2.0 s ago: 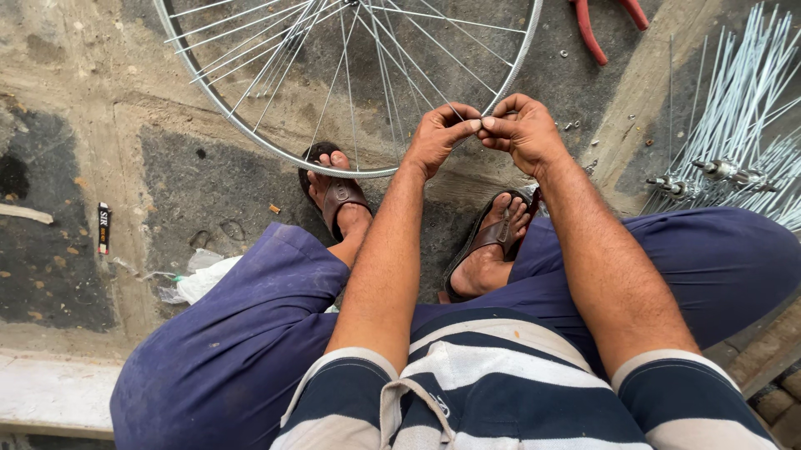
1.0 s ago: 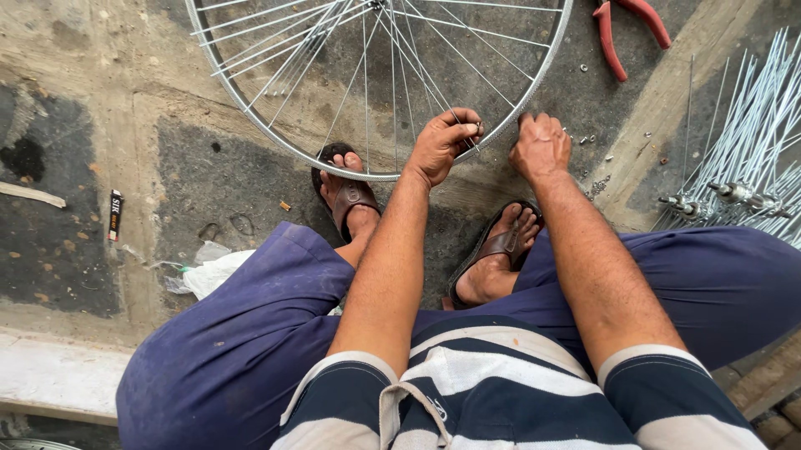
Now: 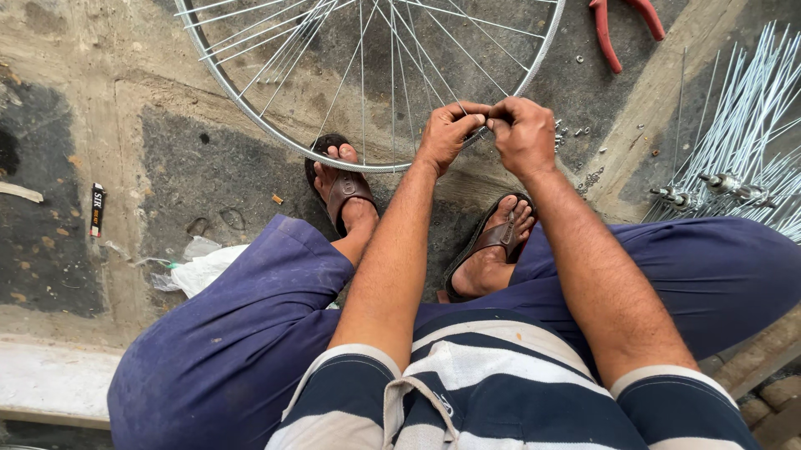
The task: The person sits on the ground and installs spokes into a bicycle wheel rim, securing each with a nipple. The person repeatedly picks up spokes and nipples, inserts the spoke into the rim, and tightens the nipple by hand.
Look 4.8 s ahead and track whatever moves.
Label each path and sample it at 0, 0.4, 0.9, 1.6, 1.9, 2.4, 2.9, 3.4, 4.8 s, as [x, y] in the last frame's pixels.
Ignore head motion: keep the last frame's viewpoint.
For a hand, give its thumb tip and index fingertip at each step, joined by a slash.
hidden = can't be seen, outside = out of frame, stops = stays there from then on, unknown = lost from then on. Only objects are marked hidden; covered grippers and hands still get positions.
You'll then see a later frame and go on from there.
silver spoked bicycle wheel: [370, 35] [374, 41] [375, 46] [376, 46] [376, 44] [379, 21] outside outside outside
left hand: [481, 118]/[489, 111] [480, 111]/[476, 105] [477, 108]/[467, 103] [476, 107]/[469, 104] [476, 109]/[469, 102] [485, 119]/[493, 111] [489, 108]/[493, 92] [485, 109]/[490, 98] [487, 112]/[494, 101]
right hand: [492, 118]/[493, 117] [505, 119]/[510, 108] [490, 133]/[507, 128] [490, 131]/[509, 129] [486, 131]/[487, 123] stops

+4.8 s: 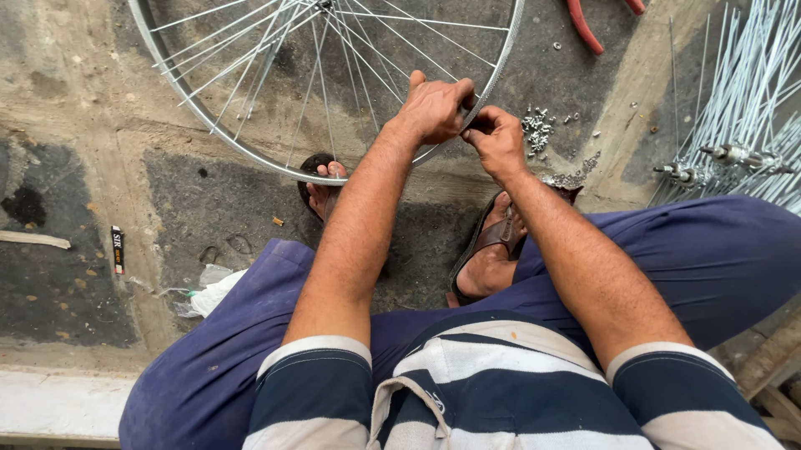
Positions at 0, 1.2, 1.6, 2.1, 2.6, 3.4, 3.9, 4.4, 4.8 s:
silver spoked bicycle wheel: [325, 15] [325, 6] [311, 8] [319, 0] [323, 4] [327, 15] [328, 28] [321, 13] [298, 7]
small metal spoke nipple: hidden hidden hidden [509, 81] [503, 83] [471, 141] [467, 129] hidden hidden
left hand: [459, 117]/[464, 105] [446, 96]/[445, 88] [406, 107]/[388, 102] [412, 124]/[404, 118] [438, 125]/[429, 123] [453, 98]/[443, 90] [451, 104]/[440, 101] [457, 115]/[443, 98] [439, 122]/[421, 103]
right hand: [465, 134]/[465, 125] [532, 120]/[528, 119] [521, 113]/[519, 114] [523, 77]/[520, 75] [517, 77]/[514, 75] [476, 134]/[478, 126] [469, 127]/[484, 119] [470, 130]/[472, 122] [448, 135]/[450, 126]

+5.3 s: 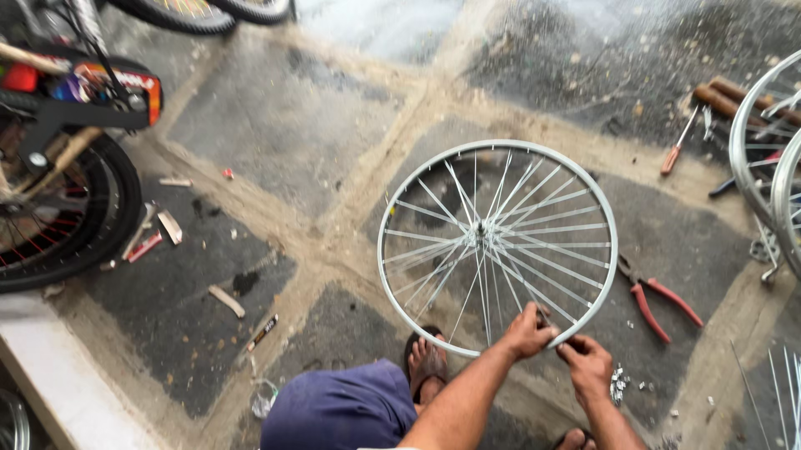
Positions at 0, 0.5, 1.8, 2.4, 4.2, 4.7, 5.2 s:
silver spoked bicycle wheel: [487, 235] [485, 239] [494, 253] [495, 248] [516, 254] [500, 240] [497, 249]
left hand: [559, 333]/[546, 314] [549, 344]/[544, 332] [565, 359]/[576, 345] [572, 347]/[573, 342] [539, 313]/[536, 308] [560, 333]/[549, 322] [562, 332]/[555, 325]
right hand: [559, 343]/[562, 335] [555, 346]/[556, 337] [567, 369]/[575, 364] [567, 369]/[576, 363] [520, 378]/[528, 353] [602, 385]/[601, 359] [687, 391]/[690, 382]

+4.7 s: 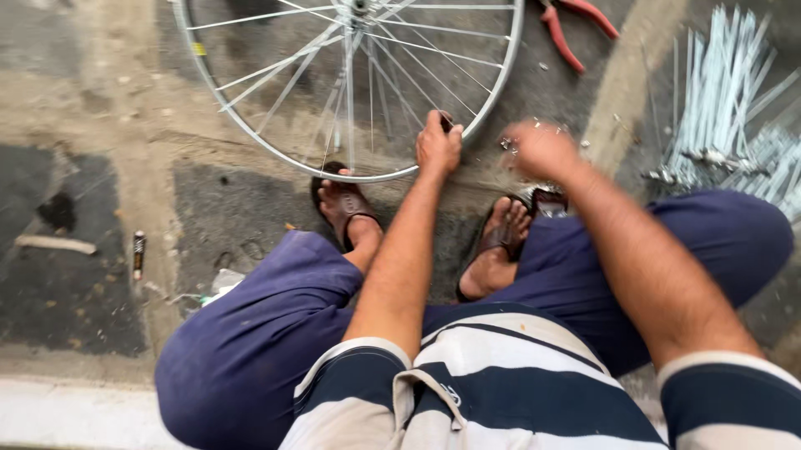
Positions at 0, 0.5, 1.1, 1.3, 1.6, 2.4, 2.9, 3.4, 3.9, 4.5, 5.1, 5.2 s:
silver spoked bicycle wheel: [354, 15] [356, 34] [352, 48] [353, 44] [359, 30] [358, 38] [368, 18] [370, 10] [377, 18] [372, 22] outside outside
left hand: [460, 125]/[446, 116] [464, 125]/[454, 118] [462, 126]/[455, 118] [464, 126]/[455, 119] [465, 127]/[457, 119] [465, 128]/[459, 120] [466, 126]/[459, 119] [466, 124]/[458, 119] [468, 127]/[460, 121] [467, 123]/[460, 116] [488, 100]/[476, 98] [498, 109]/[486, 106]
right hand: [511, 168]/[506, 139] [582, 137]/[585, 126] [574, 133]/[575, 124] [575, 136]/[573, 128] [568, 118]/[568, 110] [579, 112]/[576, 105] [573, 87]/[575, 81] [545, 75]/[555, 63] [560, 76]/[564, 62] [567, 128]/[580, 128] [573, 94]/[577, 93] [579, 116]/[578, 108]

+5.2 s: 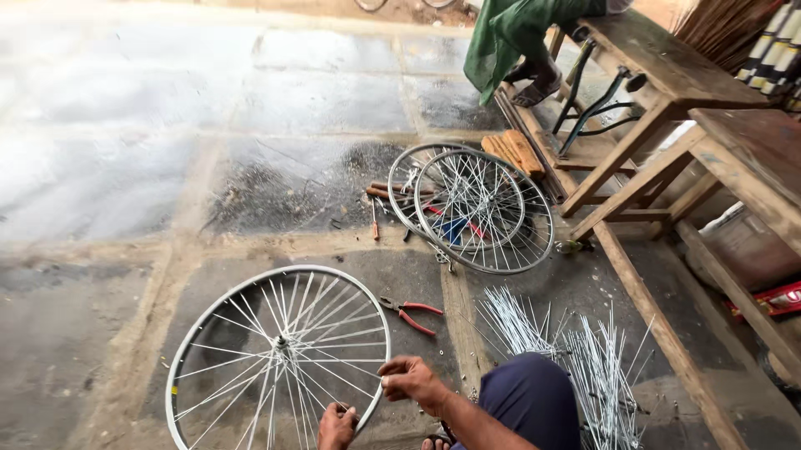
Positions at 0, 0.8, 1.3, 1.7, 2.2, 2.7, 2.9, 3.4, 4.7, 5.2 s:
silver spoked bicycle wheel: [282, 346] [303, 370] [291, 369] [289, 364] [295, 371] [293, 369] [293, 374] [289, 378] [286, 357] [283, 360]
left hand: [356, 401]/[351, 403] [382, 423]/[374, 421] [390, 404]/[380, 400] [385, 410]/[375, 407] [391, 407]/[384, 408] [391, 401]/[382, 402] [391, 403]/[379, 404] [392, 417]/[378, 417] [379, 391]/[360, 387] [380, 391]/[362, 385]
right hand: [385, 380]/[384, 376] [402, 428]/[398, 421] [399, 427]/[408, 419] [391, 427]/[400, 419] [399, 416]/[412, 413] [399, 411]/[413, 410] [400, 413]/[410, 410] [402, 425]/[411, 420] [386, 401]/[386, 398] [387, 402]/[386, 397]

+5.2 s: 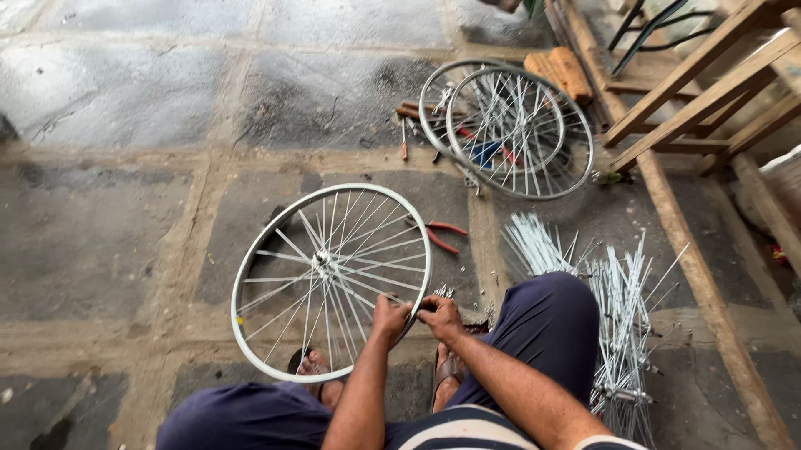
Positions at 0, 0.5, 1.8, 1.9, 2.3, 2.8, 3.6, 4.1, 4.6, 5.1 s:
silver spoked bicycle wheel: [324, 264] [329, 272] [333, 280] [335, 280] [336, 280] [332, 280] [333, 281] [339, 281] [331, 288] [323, 280]
left hand: [412, 300]/[395, 294] [417, 327]/[415, 319] [424, 324]/[424, 326] [424, 322]/[424, 326] [425, 326]/[425, 328] [425, 321]/[423, 325] [414, 314]/[404, 308] [396, 336]/[386, 333] [417, 323]/[411, 325] [408, 314]/[404, 312]
right hand: [418, 310]/[417, 307] [422, 327]/[422, 322] [428, 330]/[430, 327] [427, 330]/[430, 326] [427, 331]/[430, 327] [430, 328]/[430, 326] [428, 320]/[429, 322] [424, 318]/[439, 292] [490, 278]/[491, 275] [516, 292]/[518, 288]

